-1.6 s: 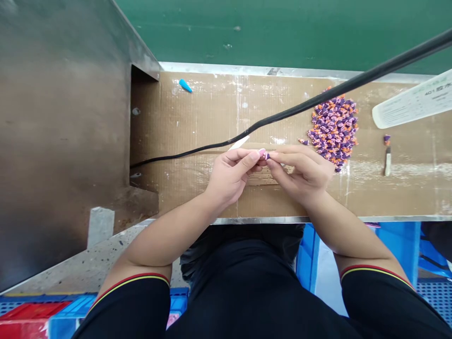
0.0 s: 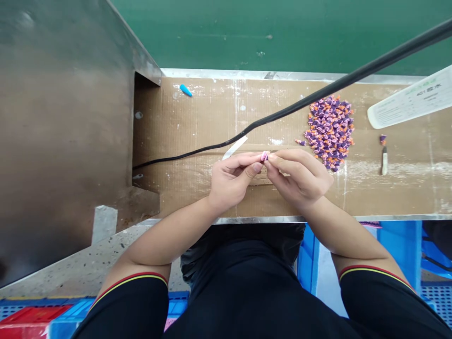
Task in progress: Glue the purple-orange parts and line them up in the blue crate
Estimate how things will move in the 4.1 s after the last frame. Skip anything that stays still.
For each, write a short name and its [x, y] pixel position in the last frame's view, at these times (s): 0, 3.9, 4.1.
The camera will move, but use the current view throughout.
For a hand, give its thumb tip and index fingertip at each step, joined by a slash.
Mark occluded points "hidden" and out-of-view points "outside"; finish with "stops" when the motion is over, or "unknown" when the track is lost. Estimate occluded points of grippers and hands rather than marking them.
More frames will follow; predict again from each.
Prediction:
right hand: [267, 163]/[264, 164] [297, 138]/[292, 143] [298, 138]/[282, 133]

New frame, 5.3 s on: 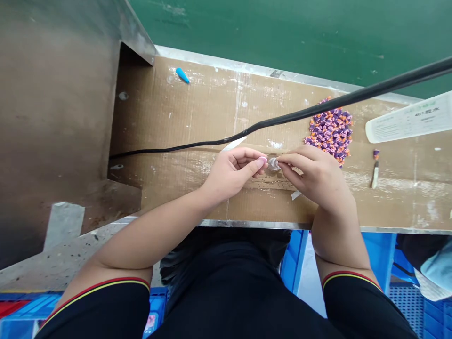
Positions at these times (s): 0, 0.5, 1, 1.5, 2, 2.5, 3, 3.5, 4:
small purple-orange part: [276, 164] [280, 160] [271, 165] [271, 165] [270, 158] [267, 158] [268, 160] [271, 161] [273, 161]
small pink part: [263, 160] [261, 158] [259, 152] [260, 150] [263, 151] [263, 154] [266, 156] [270, 157] [272, 158]
left hand: [271, 163]/[268, 162] [269, 157]/[264, 162] [269, 156]/[263, 153] [266, 154]/[262, 151] [267, 155]/[261, 153] [269, 159]/[263, 154] [272, 162]/[268, 158] [274, 168]/[273, 164] [273, 170]/[272, 161]
right hand: [280, 164]/[274, 166] [283, 160]/[278, 164] [275, 164]/[271, 168] [273, 166]/[268, 169] [268, 162]/[265, 159] [267, 162]/[263, 159] [267, 163]/[264, 163] [270, 164]/[268, 166] [271, 165]/[270, 165]

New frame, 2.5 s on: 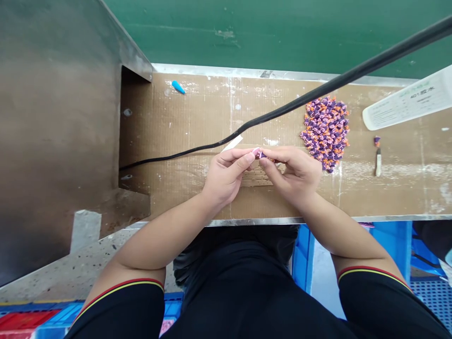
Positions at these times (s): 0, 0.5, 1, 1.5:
left hand: [261, 155]/[257, 152] [265, 158]/[262, 155] [267, 164]/[266, 160] [266, 166]/[265, 157]

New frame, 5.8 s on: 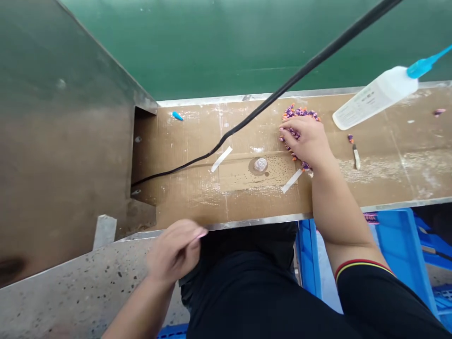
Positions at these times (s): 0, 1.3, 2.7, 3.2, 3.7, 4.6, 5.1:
small purple-orange part: hidden [258, 164] [242, 163] stops
small pink part: [203, 233] [244, 163] [240, 160] [237, 156] [236, 158] [240, 159] [241, 159]
left hand: [208, 229]/[217, 229] [246, 163]/[247, 162] [242, 157]/[243, 159] [238, 157]/[239, 157] [238, 158]/[240, 159] [242, 166]/[244, 160] [242, 171]/[243, 160]
right hand: [280, 132]/[276, 133] [259, 162]/[258, 166] [247, 162]/[239, 164] [244, 162]/[240, 160] [244, 162]/[239, 162] [244, 163]/[241, 165] [245, 163]/[242, 164]

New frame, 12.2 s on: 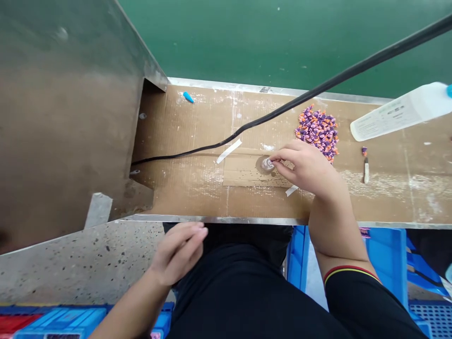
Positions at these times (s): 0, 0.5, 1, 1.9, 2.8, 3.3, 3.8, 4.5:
small purple-orange part: [270, 162] [268, 162] [272, 153] [257, 151] [251, 155] [252, 156] [253, 153] [250, 160]
small pink part: [202, 226] [260, 161] [258, 158] [246, 149] [247, 153] [250, 155] [251, 152] [248, 158]
left hand: [199, 229]/[210, 226] [263, 160]/[265, 161] [263, 159]/[260, 156] [248, 148]/[248, 149] [250, 154]/[251, 155] [250, 161]/[254, 156] [250, 161]/[252, 154] [253, 164]/[251, 153]
right hand: [274, 160]/[269, 164] [271, 160]/[270, 166] [273, 154]/[269, 156] [254, 155]/[250, 151] [251, 157]/[250, 159] [252, 161]/[247, 159] [253, 159]/[251, 159] [253, 162]/[250, 163]

